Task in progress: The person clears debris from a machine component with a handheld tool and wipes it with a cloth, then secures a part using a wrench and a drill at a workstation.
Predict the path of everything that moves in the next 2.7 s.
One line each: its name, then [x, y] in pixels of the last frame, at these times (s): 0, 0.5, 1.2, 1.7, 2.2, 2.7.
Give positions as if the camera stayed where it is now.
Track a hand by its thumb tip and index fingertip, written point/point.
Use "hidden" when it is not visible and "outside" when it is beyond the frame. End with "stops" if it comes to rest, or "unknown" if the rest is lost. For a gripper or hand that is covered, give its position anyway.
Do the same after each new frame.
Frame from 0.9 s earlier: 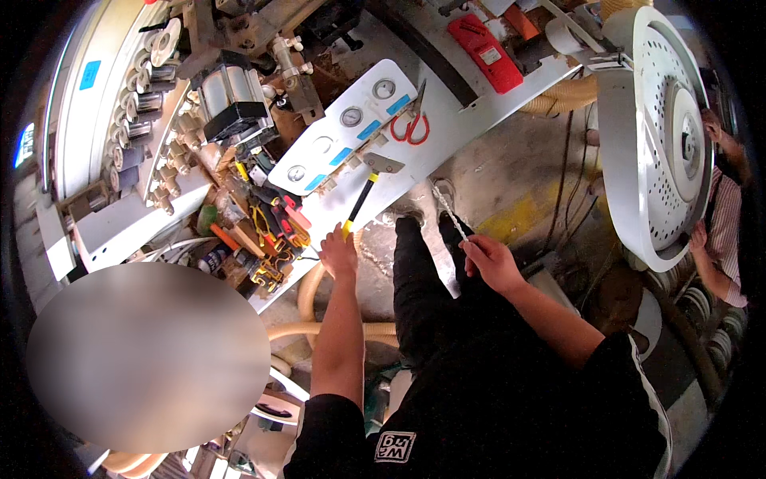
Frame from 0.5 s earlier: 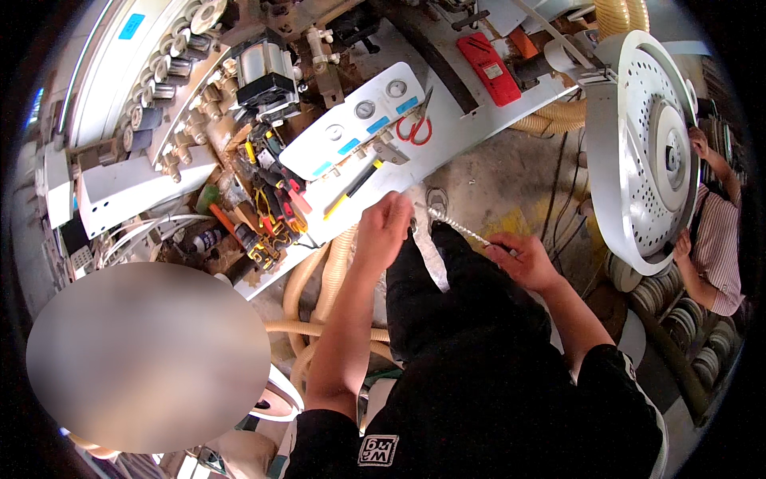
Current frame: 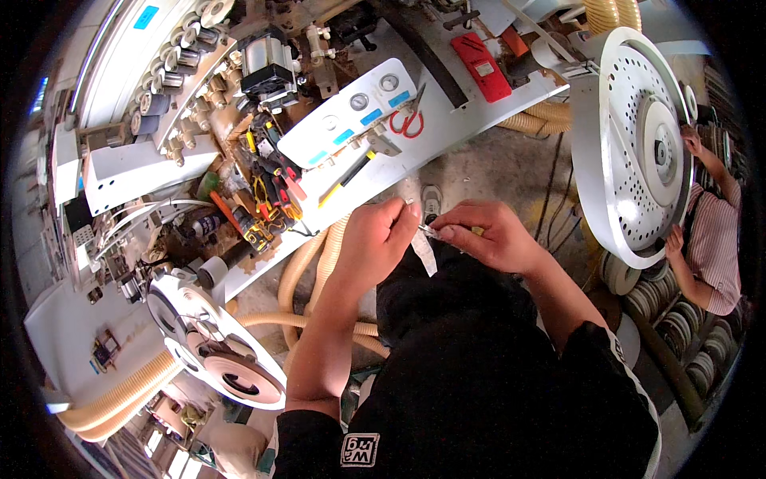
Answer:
twisted silvery-white rod: [429, 230] [450, 279] [451, 271] [459, 260] [467, 249] [446, 266]
left hand: [417, 207]/[397, 227] [442, 224]/[413, 241] [436, 222]/[413, 234] [434, 233]/[413, 249] [435, 258]/[426, 272] [441, 268]/[428, 279]
right hand: [447, 238]/[442, 229] [446, 254]/[445, 246] [439, 240]/[435, 239] [443, 251]/[443, 236] [493, 192]/[495, 193] [453, 283]/[474, 262]

